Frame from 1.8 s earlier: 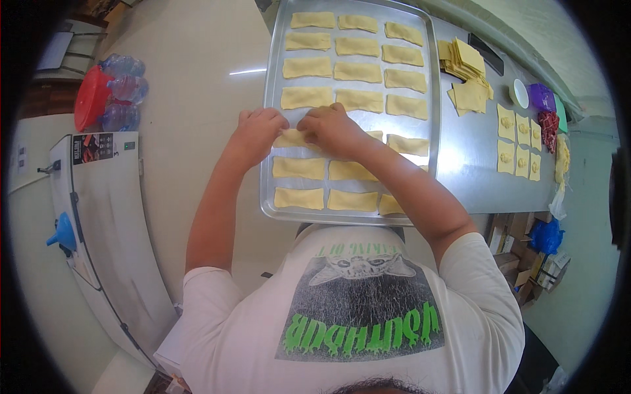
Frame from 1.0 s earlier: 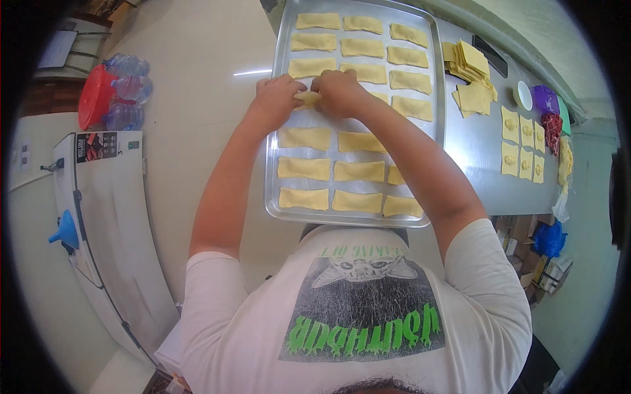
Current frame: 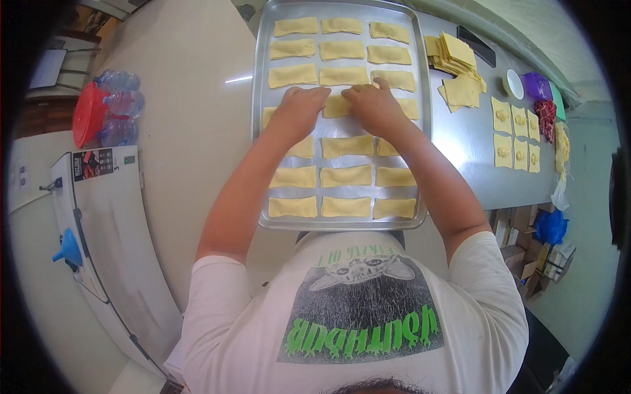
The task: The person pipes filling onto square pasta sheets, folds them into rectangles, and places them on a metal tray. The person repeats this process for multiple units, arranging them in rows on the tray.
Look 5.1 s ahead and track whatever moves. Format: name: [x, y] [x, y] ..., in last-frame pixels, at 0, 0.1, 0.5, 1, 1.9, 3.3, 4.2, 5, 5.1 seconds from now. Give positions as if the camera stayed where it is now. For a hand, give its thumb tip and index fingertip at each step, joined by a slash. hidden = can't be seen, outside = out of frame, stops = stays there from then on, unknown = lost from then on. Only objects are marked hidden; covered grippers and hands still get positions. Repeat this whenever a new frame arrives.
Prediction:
folded pasta rectangle: [408, 108] [408, 108] [408, 108] [408, 108] [389, 117] [402, 116] stops
left hand: [317, 107]/[326, 95] [325, 106]/[333, 94] [326, 112]/[328, 100] [326, 105]/[333, 96] [379, 120]/[379, 109] [372, 94]/[378, 81] [331, 88]/[336, 71] [278, 77]/[281, 66] [279, 78]/[282, 67]
right hand: [354, 109]/[348, 99] [353, 107]/[349, 97] [355, 120]/[350, 104] [378, 105]/[370, 93] [401, 127]/[397, 114] [396, 96]/[393, 81] [347, 91]/[344, 77] [310, 81]/[307, 72] [301, 81]/[300, 74]

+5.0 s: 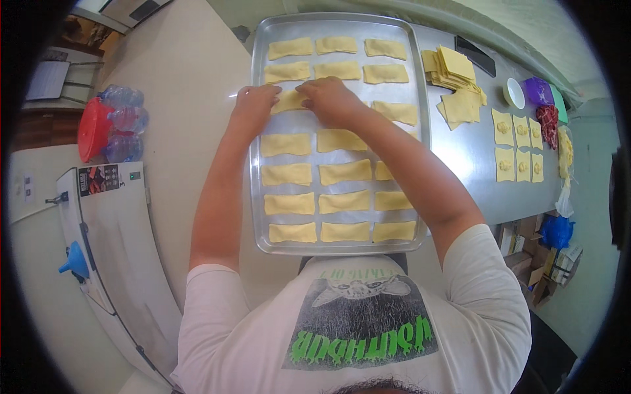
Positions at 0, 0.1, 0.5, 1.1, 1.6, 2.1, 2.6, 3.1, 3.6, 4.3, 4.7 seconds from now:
folded pasta rectangle: [287, 100] [284, 101] [284, 102] [283, 113] stops
folded pasta rectangle: [287, 72] [287, 72] [287, 72] [287, 72] [287, 72] [287, 72] [287, 72] [287, 72] [284, 74] [291, 86] [270, 87]
left hand: [274, 101]/[277, 90] [275, 102]/[277, 90] [274, 111]/[275, 102] [268, 116]/[274, 99] [281, 144]/[283, 124] [282, 145]/[286, 124] [285, 145]/[282, 122] [272, 114]/[262, 88] [276, 81]/[280, 66] [275, 84]/[278, 74] [326, 76]/[326, 61]
right hand: [306, 105]/[303, 96] [297, 106]/[296, 98] [294, 109]/[294, 95] [296, 113]/[290, 101] [287, 143]/[290, 129] [289, 142]/[292, 124] [291, 144]/[300, 126] [304, 103]/[307, 76] [291, 82]/[289, 67] [307, 77]/[303, 67] [347, 78]/[340, 64]

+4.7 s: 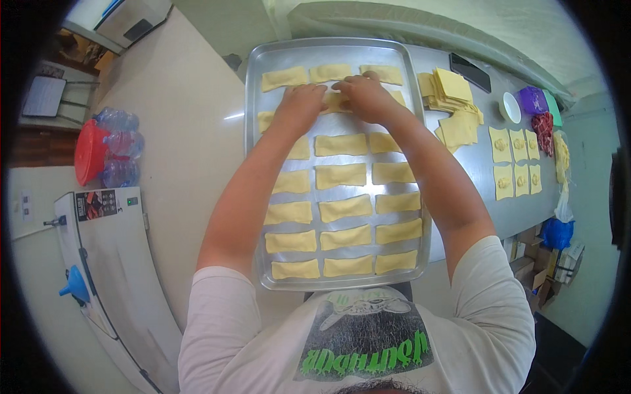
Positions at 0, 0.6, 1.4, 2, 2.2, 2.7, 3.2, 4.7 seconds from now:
folded pasta rectangle: [335, 100] [341, 114] stops
folded pasta rectangle: [397, 98] [397, 98] [380, 114] [386, 112] stops
folded pasta rectangle: [284, 78] [284, 78] [284, 78] [284, 78] [284, 78] [284, 78] [284, 78] [277, 89]
left hand: [325, 105]/[324, 88] [316, 110]/[322, 98] [373, 114]/[372, 103] [367, 76]/[367, 62] [367, 80]/[367, 68] [361, 85]/[368, 75] [315, 77]/[317, 65] [260, 89]/[268, 79]
right hand: [345, 105]/[338, 91] [353, 110]/[345, 98] [394, 121]/[390, 107] [387, 78]/[378, 61] [388, 81]/[381, 68] [394, 88]/[384, 77] [338, 78]/[329, 64] [292, 93]/[286, 82]

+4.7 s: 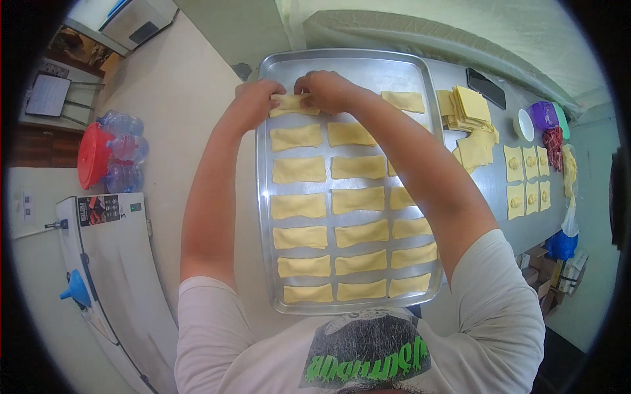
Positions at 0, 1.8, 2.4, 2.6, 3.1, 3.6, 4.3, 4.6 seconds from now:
pasta sheet with filling: [516, 201] [504, 197] [504, 199] [505, 200] [512, 207] [508, 207] stops
left hand: [272, 102]/[280, 92] [497, 187]/[496, 178] [502, 190]/[497, 184] [505, 191]/[502, 185] [504, 218]/[506, 213] [500, 229]/[504, 217] [497, 235]/[501, 215] [497, 238]/[501, 218]
right hand: [306, 108]/[300, 95] [510, 183]/[510, 176] [506, 187]/[503, 182] [508, 188]/[504, 185] [515, 214]/[514, 212] [508, 226]/[509, 215] [502, 234]/[505, 214] [501, 237]/[505, 216]

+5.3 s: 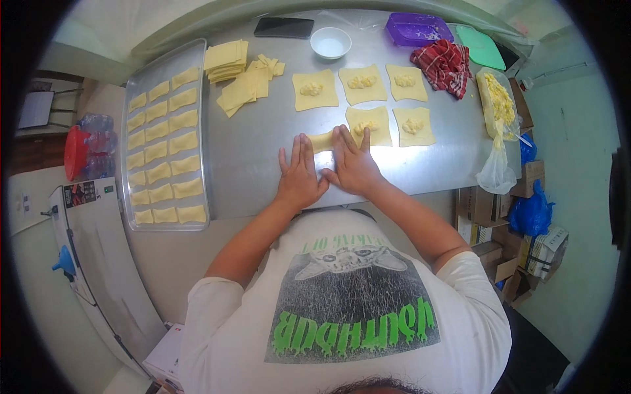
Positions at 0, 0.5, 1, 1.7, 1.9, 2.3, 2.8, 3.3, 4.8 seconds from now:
pasta sheet with filling: [320, 142] [321, 141] [314, 144] [311, 159] [196, 103] [149, 78] [141, 84] stops
left hand: [324, 175]/[305, 140] [322, 171]/[301, 138] [283, 178]/[254, 156] [224, 213]/[216, 200] [188, 223]/[182, 208] [163, 238]/[159, 227] [163, 238]/[158, 226] [249, 186]/[253, 172] [357, 118]/[354, 114]
right hand: [325, 170]/[337, 132] [328, 166]/[337, 130] [323, 148]/[311, 130] [311, 159]/[311, 145] [198, 109]/[200, 104] [146, 81]/[144, 75] [148, 94]/[140, 90] [349, 132]/[340, 117] [372, 117]/[369, 114]

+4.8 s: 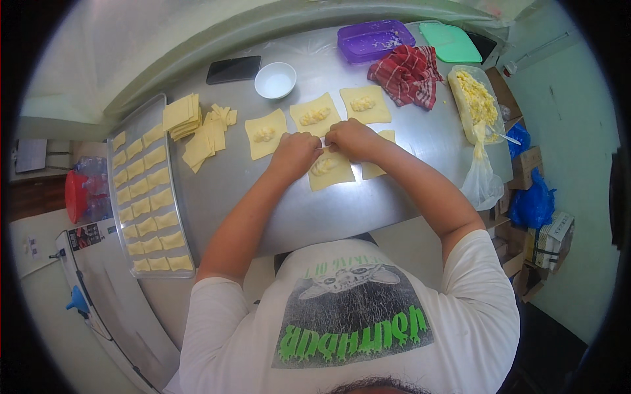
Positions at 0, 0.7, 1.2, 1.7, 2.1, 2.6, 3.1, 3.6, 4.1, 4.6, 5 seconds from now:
left hand: [318, 152]/[315, 148] [319, 189]/[325, 180] [326, 203]/[330, 186] [337, 210]/[331, 185] [333, 220]/[325, 193] [335, 207]/[311, 171] [329, 200]/[307, 171] [323, 198]/[303, 169] [324, 201]/[305, 171] [332, 215]/[328, 190] [331, 213]/[315, 179]
right hand: [335, 148]/[331, 145] [347, 183]/[343, 177] [346, 197]/[341, 183] [340, 209]/[339, 182] [342, 214]/[345, 184] [335, 197]/[348, 161] [336, 196]/[349, 160] unknown

